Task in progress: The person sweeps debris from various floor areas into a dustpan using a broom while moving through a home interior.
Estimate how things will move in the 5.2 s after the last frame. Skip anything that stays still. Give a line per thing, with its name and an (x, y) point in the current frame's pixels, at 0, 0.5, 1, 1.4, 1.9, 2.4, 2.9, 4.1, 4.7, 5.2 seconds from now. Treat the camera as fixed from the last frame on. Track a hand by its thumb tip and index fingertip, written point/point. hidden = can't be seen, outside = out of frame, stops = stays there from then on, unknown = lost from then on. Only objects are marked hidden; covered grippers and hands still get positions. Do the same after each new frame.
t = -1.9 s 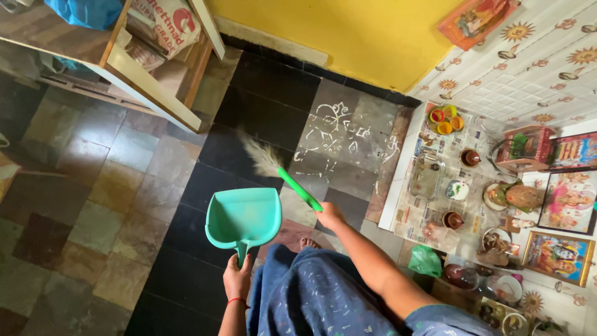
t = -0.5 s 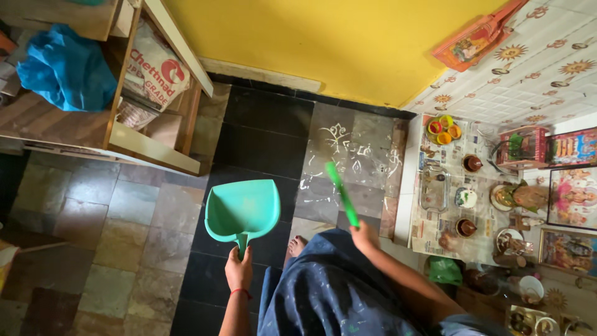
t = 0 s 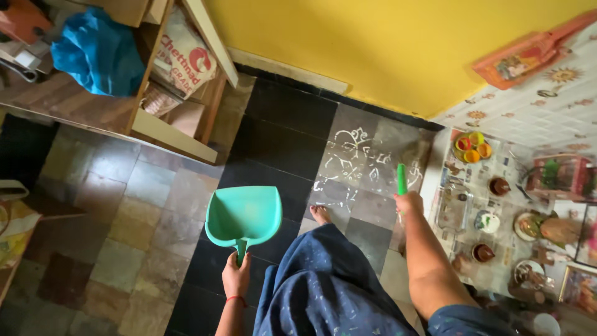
teal plastic dustpan: (243, 217) (244, 208) (235, 217) (229, 242) (232, 259) (229, 299) outside (184, 329) (159, 314) (115, 313)
grass broom with green handle: (401, 172) (306, 165) (296, 107) (246, 139) (254, 157) (237, 237) (294, 249) (180, 243) (153, 225) (145, 224)
left hand: (248, 253)/(239, 253) (254, 243)/(247, 244) (252, 247)/(246, 250) (254, 265)/(252, 269) (261, 281)/(260, 284) (262, 319)/(260, 322) outside outside (192, 322)/(194, 327) (145, 320)/(149, 325)
right hand: (390, 190)/(395, 200) (334, 197)/(338, 191) (308, 136)/(317, 142) (281, 156)/(284, 150) (284, 173)/(290, 170) (285, 238)/(286, 234) (322, 275)/(327, 269) (226, 237)/(232, 235) (190, 225)/(197, 225) (156, 257)/(161, 258)

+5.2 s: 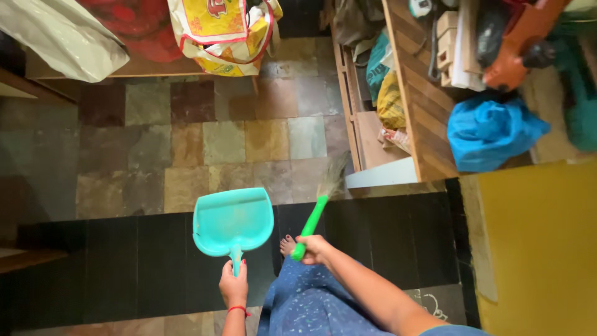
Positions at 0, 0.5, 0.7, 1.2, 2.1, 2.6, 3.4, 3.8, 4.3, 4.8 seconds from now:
teal plastic dustpan: (233, 224) (196, 234) (204, 229) (231, 181) (238, 159) (247, 156) (250, 162) (252, 171) (261, 191) (235, 191)
grass broom with green handle: (319, 207) (308, 179) (314, 175) (345, 166) (351, 144) (328, 97) (311, 86) (312, 88) (309, 110) (312, 107)
left hand: (243, 261)/(235, 263) (222, 246)/(217, 249) (225, 240)/(222, 243) (252, 204)/(251, 205) (257, 186)/(254, 185) (262, 182)/(258, 181) (263, 183)/(259, 185) (267, 192)/(264, 194) (273, 216)/(266, 217) (255, 219)/(248, 222)
right hand: (296, 235)/(293, 236) (258, 216)/(258, 216) (265, 204)/(265, 204) (313, 177)/(312, 177) (339, 147)/(340, 153) (330, 146)/(335, 148) (312, 132)/(318, 133) (326, 118)/(327, 105) (349, 150)/(341, 140) (337, 141)/(340, 132)

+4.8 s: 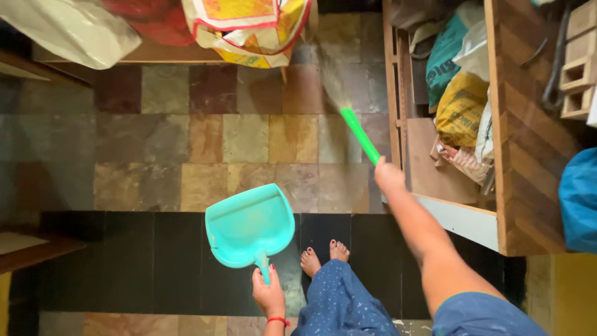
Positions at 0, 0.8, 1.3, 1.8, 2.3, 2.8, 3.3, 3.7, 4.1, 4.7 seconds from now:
teal plastic dustpan: (250, 227) (182, 277) (160, 306) (157, 301) (174, 285) (165, 260) (132, 241) (129, 231) (143, 224) (164, 211)
grass broom with green handle: (353, 121) (332, 193) (317, 217) (283, 219) (244, 189) (266, 144) (237, 114) (184, 131) (218, 111) (191, 84)
left hand: (271, 267)/(262, 267) (216, 314)/(209, 317) outside outside (207, 317)/(194, 322) (204, 288)/(194, 298) (170, 262)/(166, 273) (165, 248)/(164, 259) (176, 234)/(177, 245) (192, 215)/(191, 225)
right hand: (380, 167)/(384, 156) (352, 246)/(358, 238) (336, 269)/(345, 264) (303, 266)/(308, 272) (286, 219)/(294, 220) (291, 179)/(306, 178) (256, 156)/(268, 159) (217, 161)/(228, 161) (219, 146)/(231, 148) (218, 135)/(225, 126)

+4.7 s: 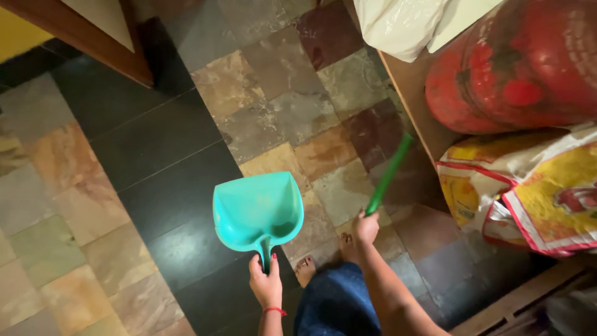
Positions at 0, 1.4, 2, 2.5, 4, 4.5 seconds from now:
teal plastic dustpan: (258, 213) (262, 214) (228, 253) (192, 300) outside outside
grass broom with green handle: (399, 154) (360, 113) (350, 140) (380, 229) (465, 329) (414, 301)
left hand: (274, 255)/(261, 255) (278, 259)/(265, 259) (248, 313)/(232, 311) outside outside outside
right hand: (360, 208)/(371, 207) (392, 187)/(398, 166) (351, 199)/(364, 197) (347, 276)/(356, 276) (544, 304)/(551, 297) (527, 288)/(512, 267)

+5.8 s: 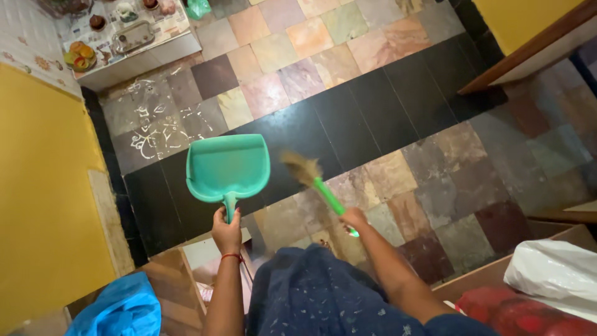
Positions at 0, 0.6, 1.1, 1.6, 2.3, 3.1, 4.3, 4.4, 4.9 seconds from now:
teal plastic dustpan: (228, 170) (216, 139) (206, 108) (207, 89) (221, 47) outside outside outside outside
grass broom with green handle: (323, 189) (283, 148) (309, 132) (285, 87) (369, 65) (358, 6) outside outside outside
left hand: (237, 208)/(225, 207) (221, 176)/(210, 175) (206, 142)/(196, 141) (209, 121)/(200, 122) (223, 78)/(213, 79) outside outside outside outside
right hand: (336, 218)/(340, 221) (306, 191)/(310, 183) (317, 158)/(318, 158) (294, 128)/(305, 125) (360, 86)/(363, 91) (356, 27)/(357, 30) outside outside outside

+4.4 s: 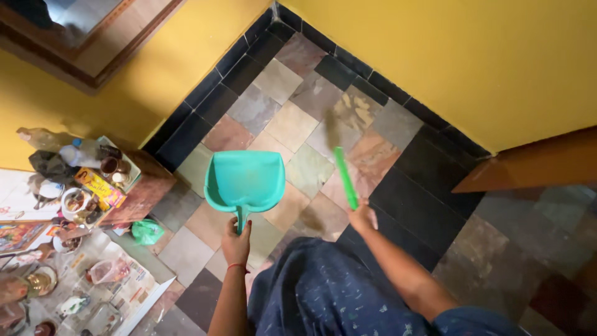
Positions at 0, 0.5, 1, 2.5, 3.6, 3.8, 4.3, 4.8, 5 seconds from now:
teal plastic dustpan: (244, 183) (223, 135) (201, 96) (228, 30) outside outside outside outside outside
grass broom with green handle: (340, 160) (313, 145) (268, 103) (342, 74) (308, 36) (330, 36) outside (400, 57) (421, 67)
left hand: (249, 221)/(236, 219) (224, 172)/(214, 171) (199, 131)/(189, 129) (220, 58)/(213, 58) (195, 14)/(190, 12) (201, 10)/(197, 9) (223, 3)/(217, 0) (247, 7)/(245, 5) (257, 14)/(255, 11)
right hand: (347, 206)/(358, 199) (324, 171)/(326, 174) (280, 143)/(289, 138) (336, 95)/(338, 97) (298, 55)/(296, 58) (309, 51)/(308, 59) (286, 10)/(289, 15) (388, 80)/(385, 82) (386, 76)/(383, 79)

